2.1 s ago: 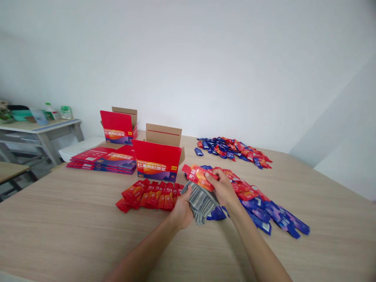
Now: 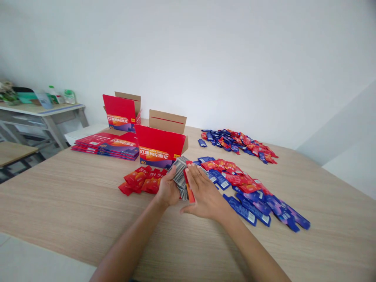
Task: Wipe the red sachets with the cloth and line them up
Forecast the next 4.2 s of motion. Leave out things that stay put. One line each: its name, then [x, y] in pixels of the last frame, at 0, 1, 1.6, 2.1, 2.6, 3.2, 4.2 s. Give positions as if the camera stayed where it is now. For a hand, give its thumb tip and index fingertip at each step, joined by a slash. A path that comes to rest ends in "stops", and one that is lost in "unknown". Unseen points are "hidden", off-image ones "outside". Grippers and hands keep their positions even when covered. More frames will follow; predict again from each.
grey striped cloth: [180, 178] [182, 181] [189, 185] [193, 188] [185, 181] [191, 171] [186, 182]
red sachet: [189, 184] [189, 180] [198, 171] [206, 166] [195, 172] [181, 183] [197, 169]
left hand: [176, 166]/[189, 164] [180, 169]/[193, 167] [187, 174]/[195, 167] [191, 177]/[200, 172] [180, 169]/[193, 165] [174, 166]/[187, 167] [180, 169]/[193, 165]
right hand: [182, 207]/[185, 169] [183, 195]/[182, 175] [196, 177]/[192, 165] [204, 172]/[200, 162] [184, 189]/[190, 166] [171, 208]/[179, 177] [196, 175]/[200, 164]

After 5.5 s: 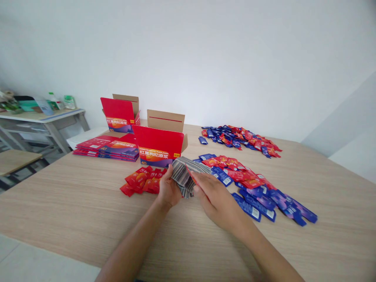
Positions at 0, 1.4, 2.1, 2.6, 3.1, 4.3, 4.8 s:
grey striped cloth: [185, 175] [182, 176] [182, 171] [169, 164] [181, 169] [191, 184] [189, 187]
red sachet: [193, 177] [185, 168] [185, 183] [207, 172] [188, 191] hidden hidden
red sachet: hidden hidden hidden hidden hidden [244, 179] [193, 181]
left hand: [173, 164]/[186, 162] [172, 165]/[187, 161] [168, 163]/[183, 159] [154, 158]/[161, 151] [152, 159]/[174, 154] [171, 165]/[187, 169] [175, 167]/[194, 165]
right hand: [195, 189]/[187, 173] [194, 191]/[182, 174] [202, 198]/[181, 184] [212, 169]/[205, 158] [186, 178]/[183, 175] [248, 169]/[243, 168] [205, 178]/[192, 175]

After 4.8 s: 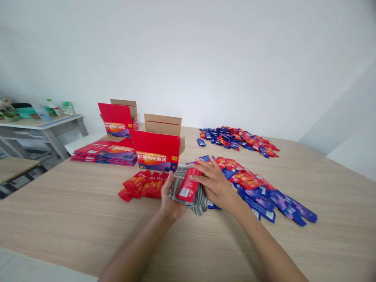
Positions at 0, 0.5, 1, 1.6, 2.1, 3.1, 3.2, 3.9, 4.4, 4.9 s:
grey striped cloth: [187, 190] [181, 178] [181, 186] [183, 189] [181, 187] [183, 178] [182, 173] [179, 183] [182, 191] [189, 194]
red sachet: [190, 184] [189, 183] [193, 178] [195, 172] [193, 175] [180, 187] [178, 190] [185, 177] [187, 177] [196, 168]
left hand: [173, 170]/[191, 168] [178, 175]/[190, 171] [178, 175]/[189, 171] [182, 176]/[191, 174] [177, 173]/[188, 169] [168, 171]/[185, 172] [164, 169]/[180, 171] [166, 168]/[182, 164] [176, 173]/[191, 170] [183, 176]/[198, 173]
right hand: [203, 181]/[189, 178] [177, 203]/[184, 173] [183, 197]/[186, 171] [187, 187]/[189, 170] [181, 195]/[186, 170] [174, 219]/[179, 179] [174, 228]/[175, 183] [197, 176]/[193, 166] [191, 185]/[186, 173] [197, 175]/[194, 168]

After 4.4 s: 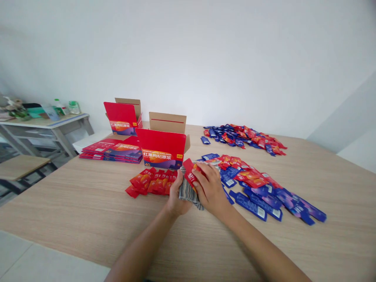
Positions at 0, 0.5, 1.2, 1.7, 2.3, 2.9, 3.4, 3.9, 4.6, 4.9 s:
grey striped cloth: [189, 188] [196, 191] [185, 178] [185, 179] [187, 176] [185, 179] [194, 188] [187, 186] [193, 187] [188, 191]
red sachet: [193, 175] [202, 166] [195, 187] [197, 184] [205, 183] [195, 171] [204, 167] [198, 175] [205, 168] [193, 177]
left hand: [182, 170]/[197, 167] [189, 173]/[205, 171] [175, 166]/[191, 166] [178, 167]/[193, 164] [172, 164]/[185, 161] [174, 165]/[186, 163] [187, 173]/[200, 172] [180, 168]/[195, 167] [185, 170]/[199, 170] [185, 171]/[197, 175]
right hand: [197, 182]/[192, 171] [203, 173]/[200, 165] [194, 203]/[191, 178] [192, 201]/[191, 176] [213, 177]/[201, 178] [199, 175]/[203, 176] [206, 169]/[209, 161] [194, 186]/[195, 167] [201, 178]/[201, 160] [189, 195]/[189, 168]

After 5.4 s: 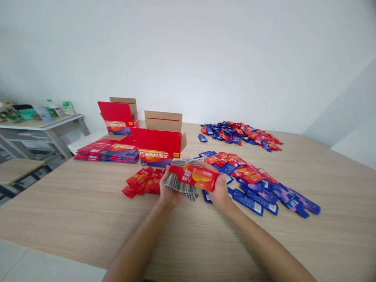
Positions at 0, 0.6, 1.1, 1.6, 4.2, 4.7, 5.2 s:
grey striped cloth: [183, 184] [189, 181] [185, 178] [163, 164] hidden hidden [203, 194]
red sachet: [195, 176] [214, 152] [217, 151] [189, 170] hidden hidden hidden
left hand: [170, 165]/[181, 161] [175, 167]/[189, 166] [163, 164]/[182, 161] [137, 161]/[152, 148] unknown
right hand: [222, 175]/[194, 167] [238, 154]/[214, 151] [244, 152]/[219, 149] [190, 173]/[187, 169] unknown

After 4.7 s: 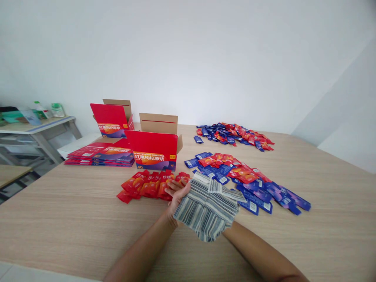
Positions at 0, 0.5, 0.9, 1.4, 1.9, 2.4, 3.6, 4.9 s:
grey striped cloth: hidden [201, 196] [187, 183] [184, 182] [187, 182] [184, 188] [181, 187] [185, 189]
red sachet: hidden hidden [237, 172] [236, 173] [234, 152] [183, 171] [187, 180] [183, 187]

